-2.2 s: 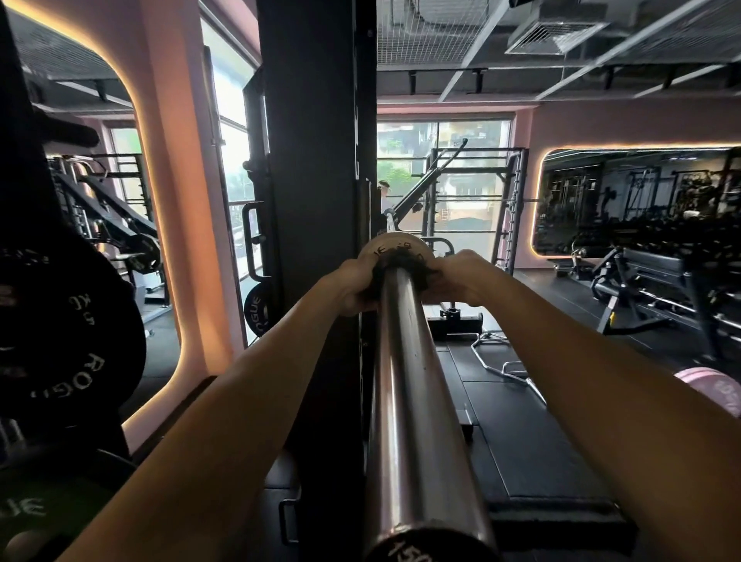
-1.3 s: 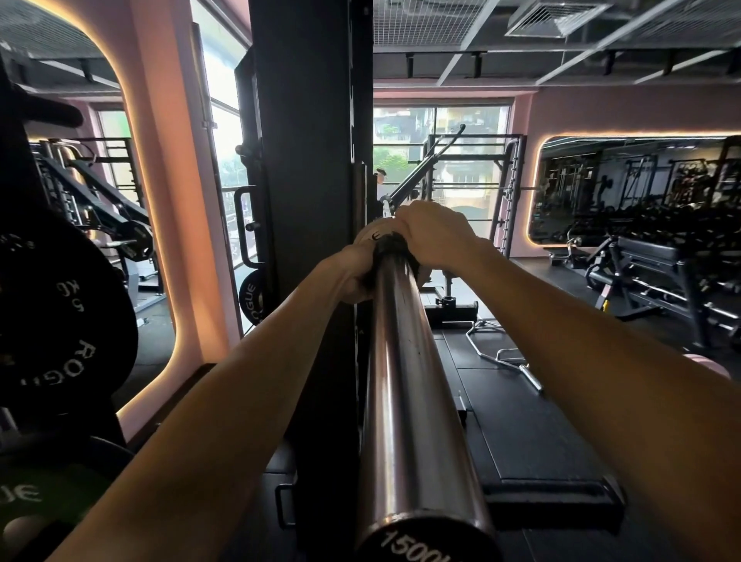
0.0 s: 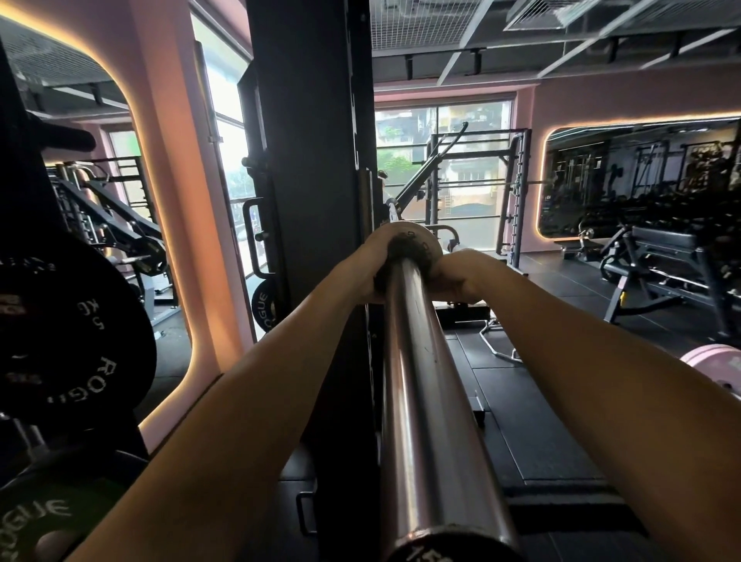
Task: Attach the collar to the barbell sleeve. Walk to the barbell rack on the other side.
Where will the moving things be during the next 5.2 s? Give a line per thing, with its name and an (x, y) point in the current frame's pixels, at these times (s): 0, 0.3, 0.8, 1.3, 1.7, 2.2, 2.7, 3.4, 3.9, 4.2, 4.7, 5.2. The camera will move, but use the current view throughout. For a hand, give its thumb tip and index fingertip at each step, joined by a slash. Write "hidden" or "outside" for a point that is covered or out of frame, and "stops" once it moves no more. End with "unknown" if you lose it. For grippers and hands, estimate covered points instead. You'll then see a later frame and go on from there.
left hand: (411, 233)/(415, 247) (393, 237)/(379, 261) (407, 382)/(385, 368) outside outside outside outside (690, 460)/(678, 470) (622, 385)/(617, 395) (585, 345)/(579, 352) (540, 312)/(538, 318) (496, 303)/(496, 307)
right hand: (435, 285)/(423, 282) (435, 282)/(428, 281) (439, 388)/(441, 376) outside unknown

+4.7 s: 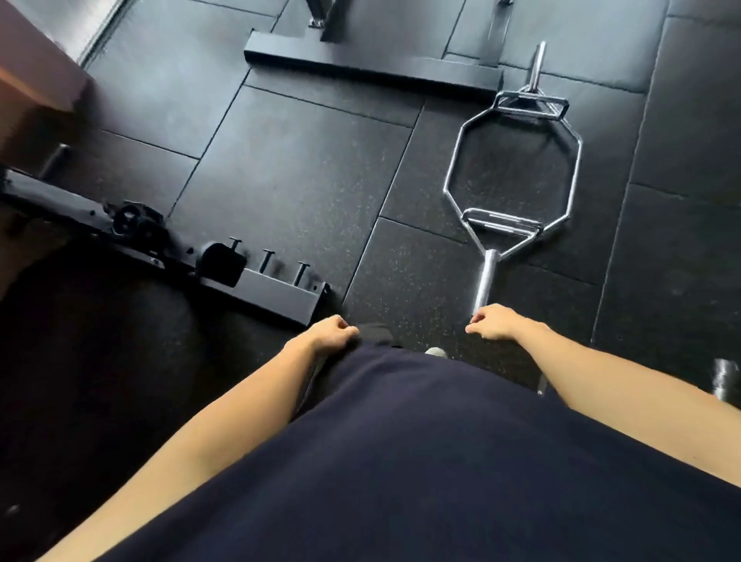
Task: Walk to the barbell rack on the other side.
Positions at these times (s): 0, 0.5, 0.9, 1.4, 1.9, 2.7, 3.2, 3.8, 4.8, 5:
left hand: (357, 330)/(348, 338) (331, 202)/(327, 214) (286, 102)/(286, 116) (212, 35)/(214, 46) outside/(95, 8) outside outside outside outside outside
right hand: (464, 323)/(469, 323) (407, 164)/(412, 168) (336, 67)/(342, 74) outside outside outside outside outside outside outside

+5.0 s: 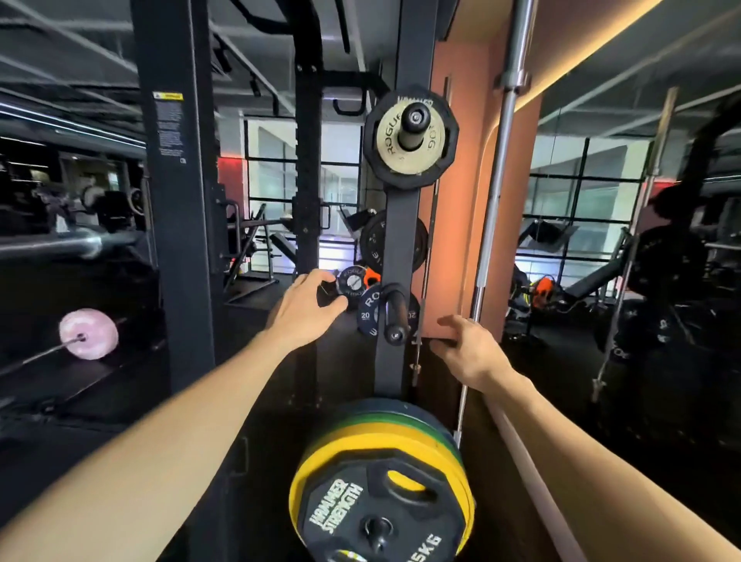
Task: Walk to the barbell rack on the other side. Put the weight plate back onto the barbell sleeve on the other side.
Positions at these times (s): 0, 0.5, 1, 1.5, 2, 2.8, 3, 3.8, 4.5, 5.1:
small cream Rogue weight plate: (410, 136) (410, 136) (410, 136) (410, 136) (415, 120) (121, 57) outside outside outside outside
left hand: (345, 291)/(336, 273) (367, 154)/(356, 138) (383, 133)/(377, 133) (382, 128)/(379, 142) (378, 114)/(377, 122) (89, 51)/(100, 60) outside outside outside outside
right hand: (430, 333)/(437, 314) (444, 172)/(456, 155) (444, 139)/(445, 145) (434, 138)/(439, 148) (445, 130)/(455, 134) (200, 87)/(226, 90) (36, 75)/(70, 81) outside outside outside

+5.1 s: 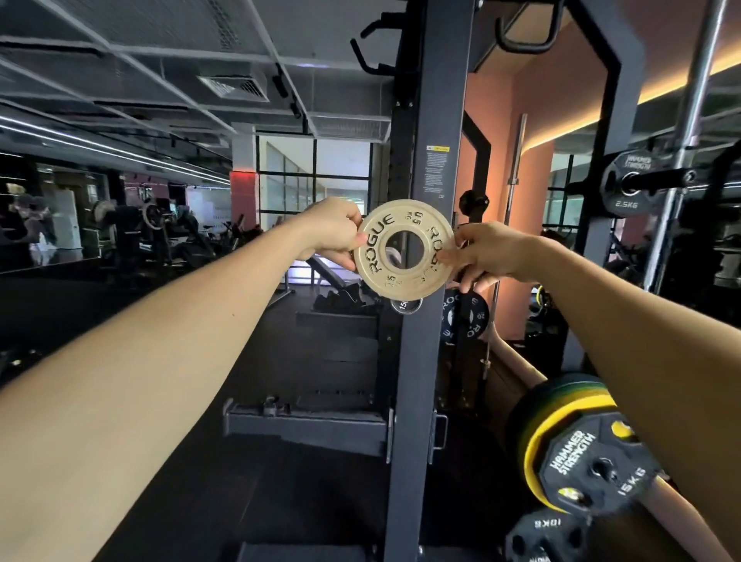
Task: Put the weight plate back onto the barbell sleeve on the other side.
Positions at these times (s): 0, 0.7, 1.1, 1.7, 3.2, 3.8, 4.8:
small cream Rogue weight plate: (404, 249) (406, 296) (401, 288) (391, 269) (387, 259) stops
left hand: (360, 236)/(361, 236) (369, 288)/(366, 283) (365, 280)/(362, 277) (361, 263)/(365, 263) (365, 257)/(359, 256) (282, 240)/(273, 234) (224, 331)/(220, 326)
right hand: (436, 257)/(443, 258) (436, 305)/(443, 302) (427, 292)/(434, 290) (411, 271)/(416, 271) (403, 260)/(409, 262) (352, 206)/(367, 206) (278, 319)/(289, 317)

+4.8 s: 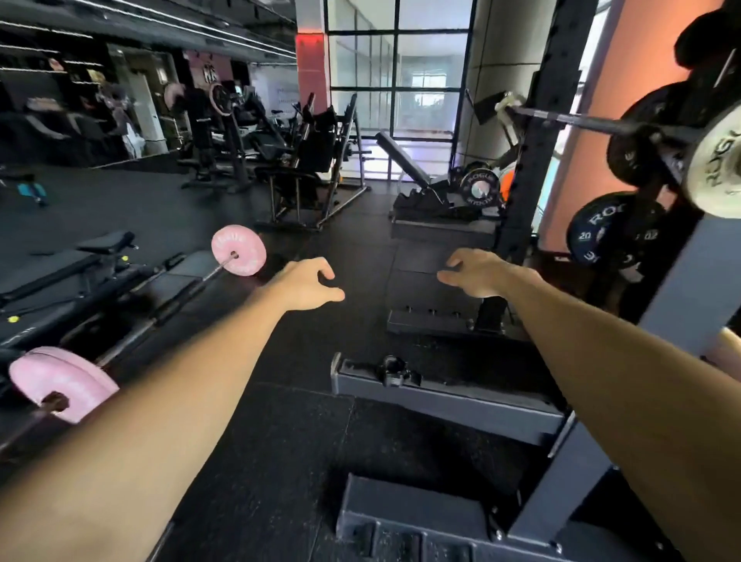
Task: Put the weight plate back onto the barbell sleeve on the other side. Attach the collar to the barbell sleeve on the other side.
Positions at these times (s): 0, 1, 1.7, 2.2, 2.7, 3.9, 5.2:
black barbell collar: (395, 371) (399, 368) (368, 390) (501, 326) hidden hidden outside
left hand: (346, 296)/(335, 282) (389, 378)/(388, 370) (346, 402)/(352, 394) (421, 308)/(425, 246) unknown
right hand: (438, 274)/(450, 267) (420, 373)/(417, 367) (405, 384)/(408, 379) (575, 311)/(581, 277) unknown

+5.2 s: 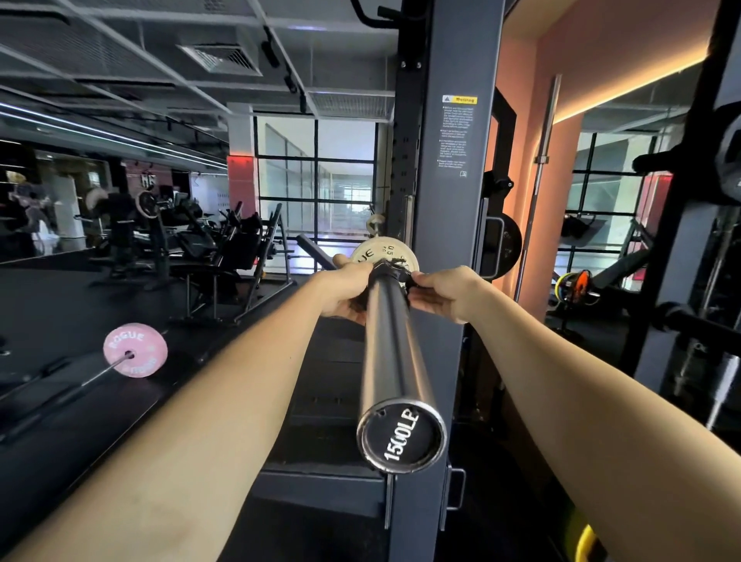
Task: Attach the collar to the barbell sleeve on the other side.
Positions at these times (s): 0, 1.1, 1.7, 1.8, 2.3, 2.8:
black barbell collar: (389, 279) (387, 269) stops
left hand: (375, 268)/(373, 279) (366, 259)/(369, 270) (375, 264)/(377, 270) (376, 263)/(385, 272) (380, 236)/(389, 271) (391, 243)/(385, 265)
right hand: (408, 279)/(412, 287) (405, 267)/(408, 275) (399, 247)/(401, 249) (391, 244)/(393, 247) (396, 241)/(393, 251) (408, 287)/(406, 289)

